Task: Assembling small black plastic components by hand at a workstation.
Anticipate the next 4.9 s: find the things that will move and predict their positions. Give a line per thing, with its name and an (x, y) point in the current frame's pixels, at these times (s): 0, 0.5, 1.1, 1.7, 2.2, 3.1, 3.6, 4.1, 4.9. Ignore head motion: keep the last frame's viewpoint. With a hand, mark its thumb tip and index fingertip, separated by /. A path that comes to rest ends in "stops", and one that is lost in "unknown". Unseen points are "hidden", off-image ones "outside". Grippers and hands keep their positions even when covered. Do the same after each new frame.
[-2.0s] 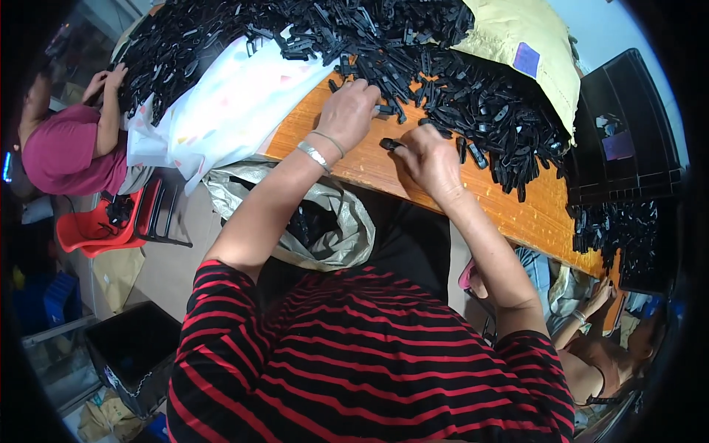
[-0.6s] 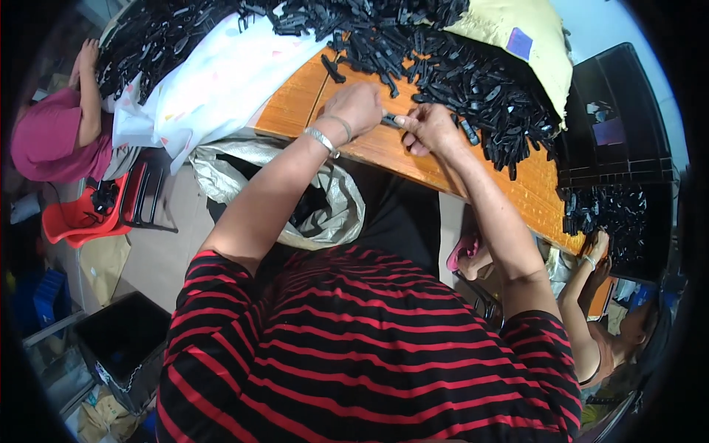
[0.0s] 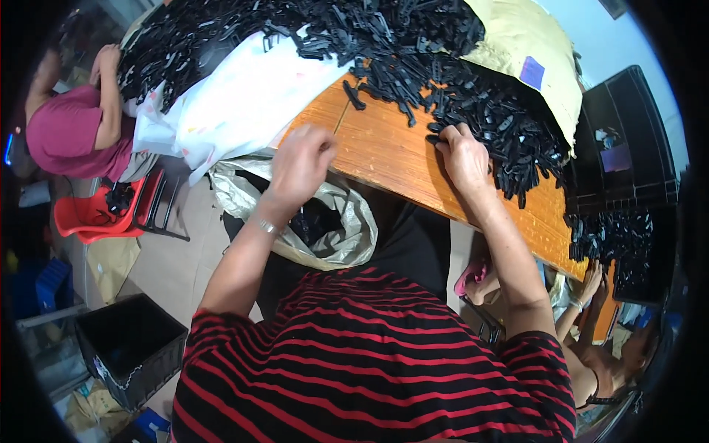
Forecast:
black plastic base piece: (435, 140) (409, 144) (417, 147) (417, 145) hidden hidden hidden hidden hidden
black plastic clip lever: (353, 95) (363, 100) (420, 141) (417, 141) hidden hidden hidden hidden hidden
black plastic base piece: hidden hidden hidden hidden (466, 157) (426, 166) (401, 147) (410, 148) (393, 182)
black plastic clip lever: (408, 114) (408, 114) (408, 114) (408, 114) (408, 114) (400, 120) (399, 126) (412, 142) (393, 180)
left hand: (331, 149)/(330, 142) (362, 104)/(360, 99) (418, 133)/(411, 130) (412, 133)/(401, 130) (336, 169)/(334, 163) (391, 131)/(390, 124) (389, 133)/(387, 124) (403, 137)/(393, 135) (380, 172)/(370, 165)
right hand: (441, 145)/(445, 138) (414, 143)/(422, 132) (425, 137)/(433, 148) (419, 140)/(432, 150) (475, 159)/(474, 152) (433, 165)/(427, 155) (412, 140)/(420, 132) (417, 136)/(421, 144) (412, 161)/(423, 167)

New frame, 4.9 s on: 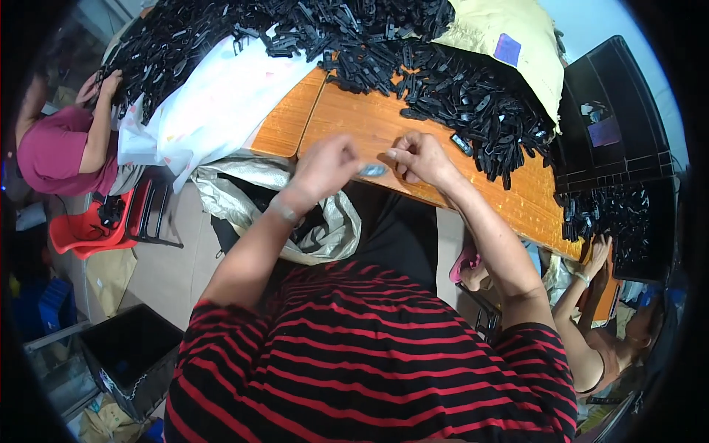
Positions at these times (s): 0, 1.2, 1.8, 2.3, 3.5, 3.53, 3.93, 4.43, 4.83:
black plastic clip lever: hidden (355, 95) (387, 134) (386, 139) hidden hidden hidden hidden hidden
black plastic base piece: hidden hidden hidden hidden (419, 98) (410, 102) (381, 133) stops
black plastic clip lever: hidden hidden hidden hidden hidden hidden hidden (340, 69) (328, 57)
left hand: (358, 163)/(348, 156) (343, 97)/(340, 90) (380, 125)/(375, 122) (374, 133)/(366, 131) (342, 74)/(347, 65) (342, 72)/(348, 63) (341, 77)/(348, 69) (344, 78)/(332, 62) (337, 67)/(332, 52)
right hand: (391, 149)/(403, 154) (385, 131)/(391, 128) (400, 131)/(401, 138) (393, 136)/(398, 141) (425, 98)/(424, 90) (418, 103)/(417, 99) (393, 131)/(397, 129) (392, 124)/(398, 120) (383, 114)/(387, 108)

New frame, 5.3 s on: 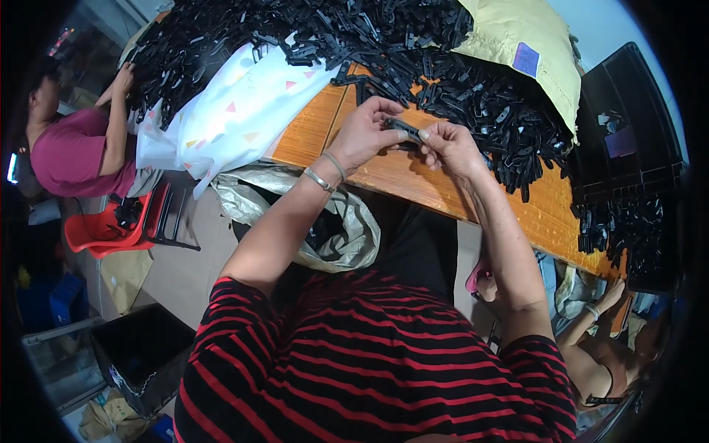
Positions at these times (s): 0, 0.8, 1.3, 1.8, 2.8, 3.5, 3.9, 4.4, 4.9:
black plastic clip lever: (404, 127) (407, 145) (404, 143) hidden hidden hidden hidden hidden hidden
black plastic base piece: hidden hidden hidden (445, 97) (393, 137) (397, 139) (399, 141) (349, 194) hidden
black plastic clip lever: hidden hidden hidden hidden (388, 114) (400, 132) (400, 136) (348, 191) hidden
black plastic base piece: hidden hidden hidden hidden hidden hidden hidden (448, 139) (434, 134)
left hand: (403, 129)/(398, 112) (396, 138)/(388, 137) (393, 141)/(382, 140) (318, 182)/(313, 180) (388, 101)/(383, 103) (393, 123)/(385, 123) (391, 128)/(380, 126) (339, 177)/(333, 175) (384, 112)/(392, 106)
right hand: (421, 129)/(423, 138) (414, 141)/(421, 151) (411, 140)/(423, 151) (450, 117)/(451, 106) (395, 120)/(401, 108) (406, 130)/(412, 137) (406, 131)/(414, 140) (444, 154)/(451, 151) (431, 142)/(449, 138)

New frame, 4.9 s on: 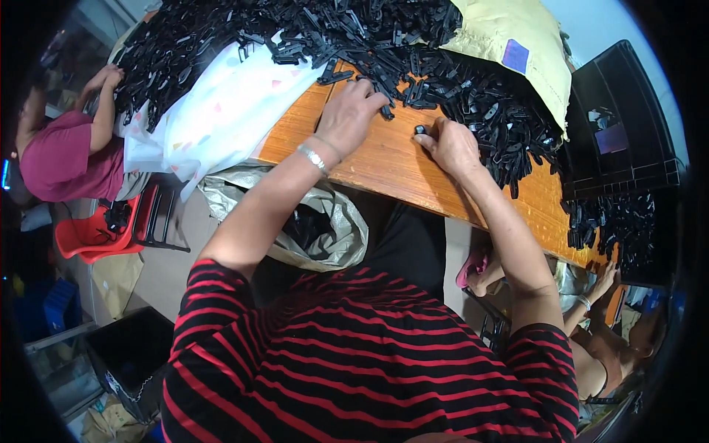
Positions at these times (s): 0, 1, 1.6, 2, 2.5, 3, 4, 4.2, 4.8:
black plastic base piece: (423, 131) (390, 136) (401, 141) (391, 139) (391, 138) hidden hidden hidden hidden
black plastic clip lever: (385, 111) (378, 111) (395, 123) (395, 132) (392, 134) hidden hidden hidden hidden
black plastic base piece: hidden hidden hidden hidden hidden (448, 125) (412, 132) (404, 131) (385, 140)
black plastic clip lever: hidden hidden hidden hidden hidden (353, 97) (353, 97) (354, 108) (376, 110)
left hand: (373, 109)/(380, 103) (379, 103)/(376, 96) (385, 110)/(378, 101) (389, 118)/(382, 118) (385, 121)/(372, 119) (314, 188)/(309, 185) (346, 100)/(349, 95) (348, 106)/(350, 99) (381, 110)/(382, 104)
right hand: (420, 138)/(438, 134) (389, 143)/(398, 132) (405, 125)/(405, 129) (403, 134)/(405, 139) (399, 134)/(406, 141) (455, 132)/(455, 123) (415, 137)/(427, 135) (404, 135)/(415, 129) (398, 114)/(396, 121)

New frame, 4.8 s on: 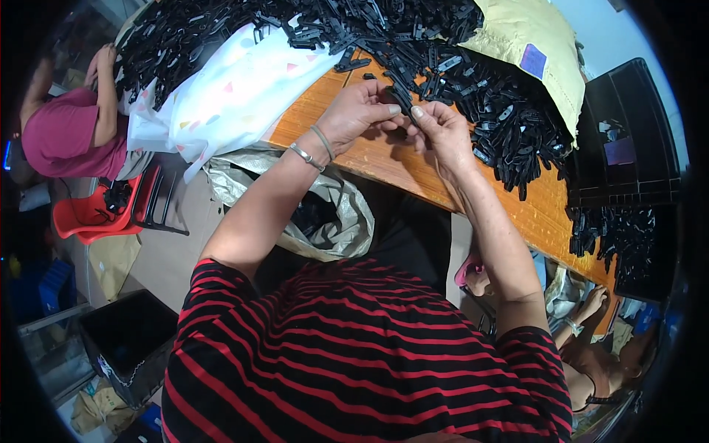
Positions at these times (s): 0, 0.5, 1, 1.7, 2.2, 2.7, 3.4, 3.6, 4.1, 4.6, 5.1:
black plastic clip lever: (400, 101) (400, 126) (398, 128) hidden hidden hidden hidden hidden hidden hidden hidden
black plastic base piece: hidden hidden hidden (436, 111) (403, 130) (406, 132) (409, 133) (398, 152) hidden hidden hidden
black plastic clip lever: (370, 79) (370, 79) (370, 79) (382, 93) (396, 99) (413, 125) (411, 129) (401, 153) hidden hidden hidden
black plastic base piece: hidden hidden hidden hidden hidden hidden hidden hidden (474, 141) (458, 121) (455, 112)
left hand: (398, 103)/(398, 97) (394, 114)/(387, 115) (387, 120)/(377, 116) (369, 94)/(374, 86) (384, 104)/(378, 93) (408, 113)/(402, 110) (402, 121)/(391, 116) (386, 138)/(376, 134) (310, 204)/(306, 197) (315, 230)/(312, 223) (319, 230)/(315, 225)
right hand: (414, 108)/(411, 115) (404, 123)/(411, 131) (399, 130)/(412, 140) (441, 117)/(446, 109) (408, 115)/(419, 110) (421, 125)/(422, 132) (412, 129)/(424, 138) (413, 143)/(423, 151) (474, 150)/(483, 132) (459, 130)/(466, 116) (454, 122)/(460, 113)

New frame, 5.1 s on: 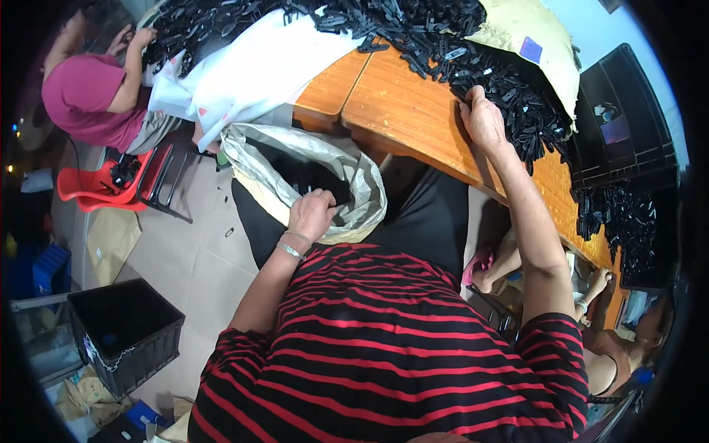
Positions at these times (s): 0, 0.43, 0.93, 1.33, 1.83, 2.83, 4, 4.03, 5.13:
black plastic base piece: (465, 97) (474, 113) (421, 122) (414, 112) (417, 111) (421, 115) hidden hidden hidden
black plastic clip lever: hidden hidden (417, 74) (412, 79) (423, 98) (421, 111) hidden hidden hidden
black plastic base piece: hidden (460, 108) (460, 108) (460, 108) hidden hidden (408, 100) (408, 98) (413, 106)
black plastic clip lever: hidden hidden hidden hidden hidden hidden (378, 58) (380, 59) (412, 104)
left hand: (333, 209)/(329, 204) (338, 208)/(334, 205) (404, 77)/(410, 68) (398, 78)/(400, 71) (419, 94)/(415, 87) (415, 103)/(404, 100) (373, 57)/(372, 50) (375, 57)/(374, 51) (407, 97)/(398, 96)
right hand: (464, 107)/(470, 98) (463, 107)/(467, 103) (425, 122)/(435, 115) (419, 118)/(427, 108) (436, 104)/(435, 109) (428, 111)/(437, 119) (418, 111)/(422, 106) (419, 108)/(422, 102) (422, 101)/(426, 111)

